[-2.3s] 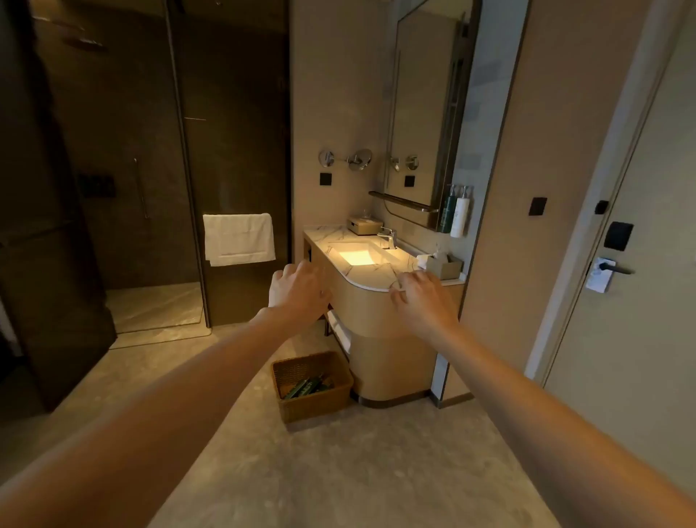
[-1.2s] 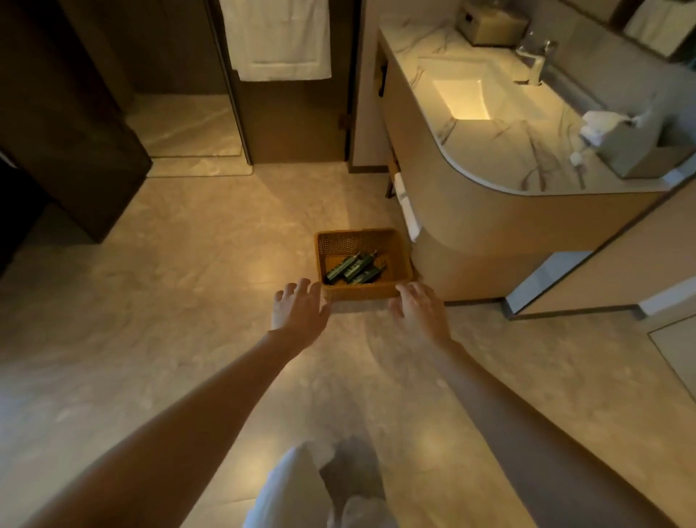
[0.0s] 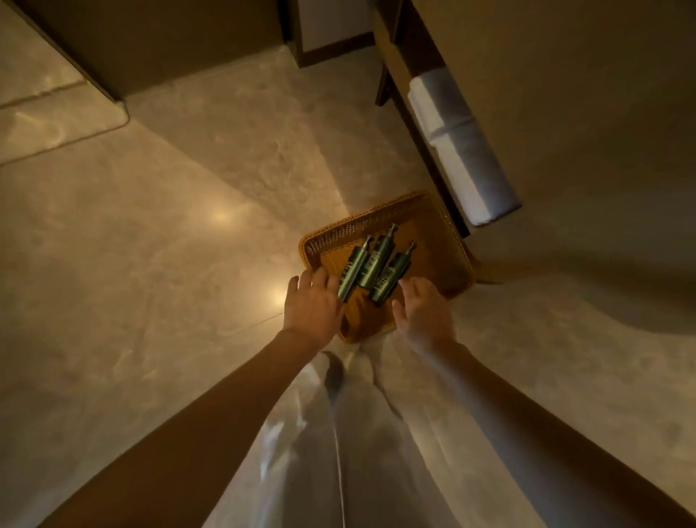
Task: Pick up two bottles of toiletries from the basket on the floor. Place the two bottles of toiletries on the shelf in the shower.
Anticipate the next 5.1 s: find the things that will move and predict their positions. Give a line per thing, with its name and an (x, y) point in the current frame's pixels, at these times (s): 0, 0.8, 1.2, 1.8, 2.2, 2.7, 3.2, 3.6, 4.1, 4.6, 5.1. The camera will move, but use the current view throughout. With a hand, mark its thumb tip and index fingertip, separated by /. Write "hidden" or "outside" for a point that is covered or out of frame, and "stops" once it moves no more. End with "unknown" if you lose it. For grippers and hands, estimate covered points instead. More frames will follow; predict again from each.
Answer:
green body cleanser pump bottle: (352, 272) (356, 264) (354, 260) (332, 262) (149, 234) outside hidden hidden hidden hidden hidden
green body cleanser pump bottle: (377, 259) (377, 259) (377, 260) (381, 257) (275, 191) outside hidden hidden hidden hidden hidden
left hand: (342, 299)/(333, 273) (358, 279)/(347, 261) (357, 275)/(346, 256) (343, 270)/(324, 249) (162, 242)/(111, 209) outside unknown
right hand: (396, 298)/(403, 278) (375, 269)/(383, 258) (367, 256)/(392, 254) (362, 257)/(383, 242) (236, 213)/(256, 159) outside unknown

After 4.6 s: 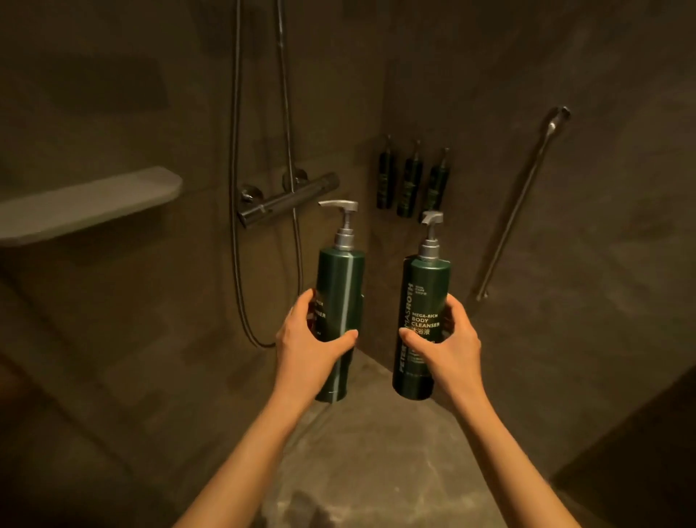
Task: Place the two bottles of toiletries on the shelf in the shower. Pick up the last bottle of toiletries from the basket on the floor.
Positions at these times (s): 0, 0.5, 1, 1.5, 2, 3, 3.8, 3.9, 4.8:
green body cleanser pump bottle: (338, 316) (219, 144) (31, 126) outside outside outside outside hidden hidden
green body cleanser pump bottle: (421, 320) (311, 141) (166, 80) (113, 110) (111, 115) (110, 135) (110, 135) hidden hidden
left hand: (356, 331)/(318, 283) (251, 151)/(207, 108) (116, 112)/(16, 57) (52, 130)/outside (22, 128)/outside (28, 135)/outside (248, 321)/(220, 330) (270, 352)/(245, 366) outside
right hand: (400, 333)/(430, 290) (295, 149)/(313, 107) (171, 93)/(170, 41) (123, 115)/(111, 62) (115, 123)/(105, 68) (142, 109)/(136, 74) (255, 277)/(241, 277) (267, 303)/(253, 305) outside

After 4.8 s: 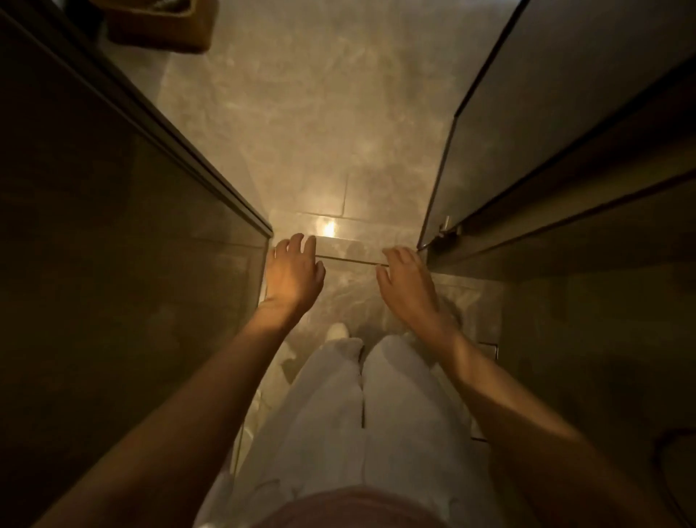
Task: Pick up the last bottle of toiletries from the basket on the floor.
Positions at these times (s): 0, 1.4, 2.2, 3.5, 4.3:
left hand: (318, 260)/(310, 238) outside outside outside (189, 9)/(193, 24)
right hand: (382, 265)/(386, 248) outside outside outside (174, 12)/(168, 7)

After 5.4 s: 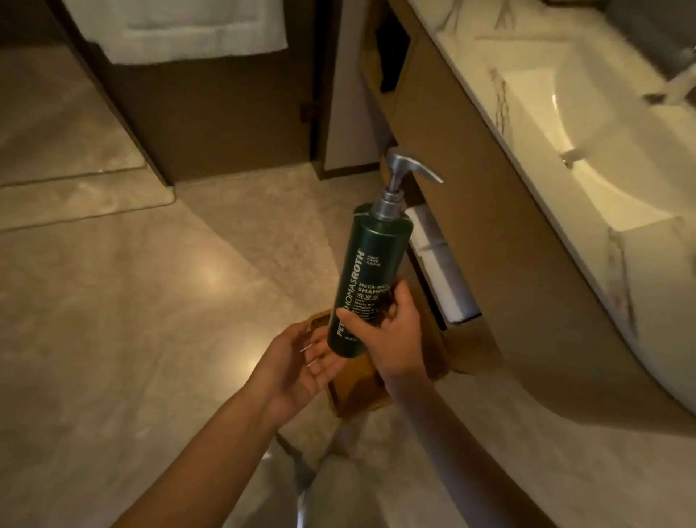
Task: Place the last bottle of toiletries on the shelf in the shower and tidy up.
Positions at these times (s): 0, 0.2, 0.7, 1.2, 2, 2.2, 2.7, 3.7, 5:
green shampoo pump bottle: (368, 274) (283, 246) outside outside outside outside outside hidden hidden
left hand: (311, 325)/(334, 333) (238, 311)/(264, 316) outside outside outside outside outside unknown
right hand: (337, 320)/(368, 270) (256, 297)/(290, 237) outside outside outside outside outside unknown

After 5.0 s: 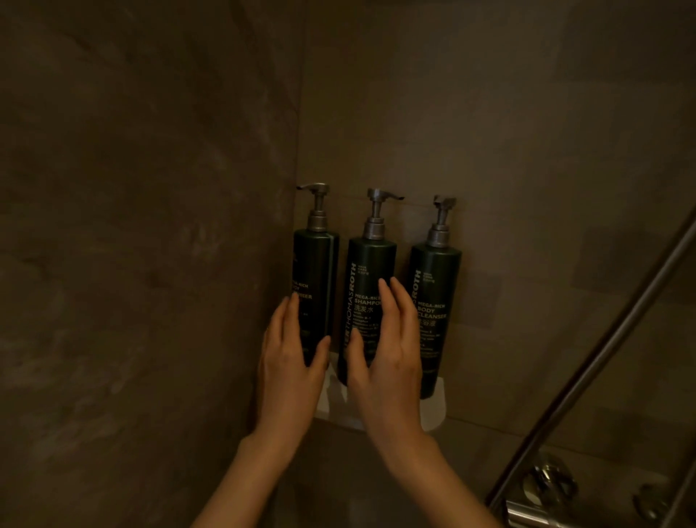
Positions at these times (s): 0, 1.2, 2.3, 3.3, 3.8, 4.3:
left hand: (327, 336)/(297, 289) (331, 325)/(308, 274) (390, 328)/(352, 275) (383, 322)/(354, 277) stops
right hand: (358, 327)/(384, 280) (377, 326)/(411, 281) (396, 332)/(432, 295) (397, 336)/(433, 298) (397, 335)/(436, 296) (402, 333)/(438, 295)

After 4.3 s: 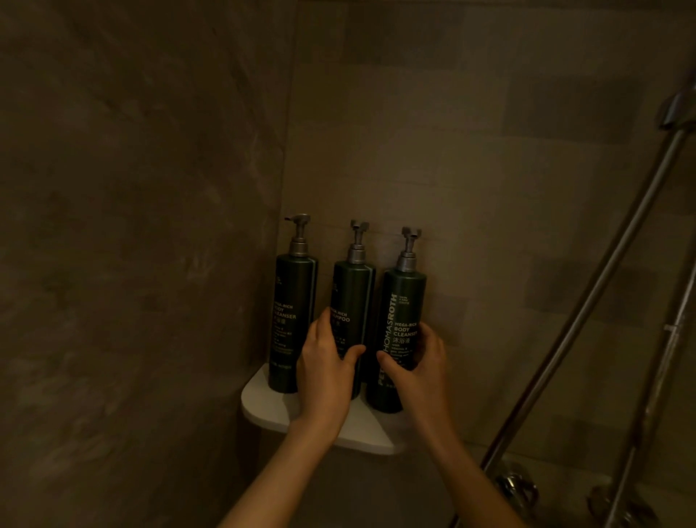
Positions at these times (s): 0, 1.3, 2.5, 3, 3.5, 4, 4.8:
left hand: (361, 344)/(331, 301) (305, 326)/(266, 291) (311, 333)/(278, 296) (310, 334)/(277, 296) (310, 334)/(276, 296) (308, 337)/(272, 296) (307, 339)/(271, 298)
right hand: (378, 352)/(410, 316) (339, 353)/(371, 306) (327, 340)/(367, 301) (325, 340)/(367, 302) (325, 339)/(369, 303) (352, 347)/(386, 311) (377, 354)/(423, 320)

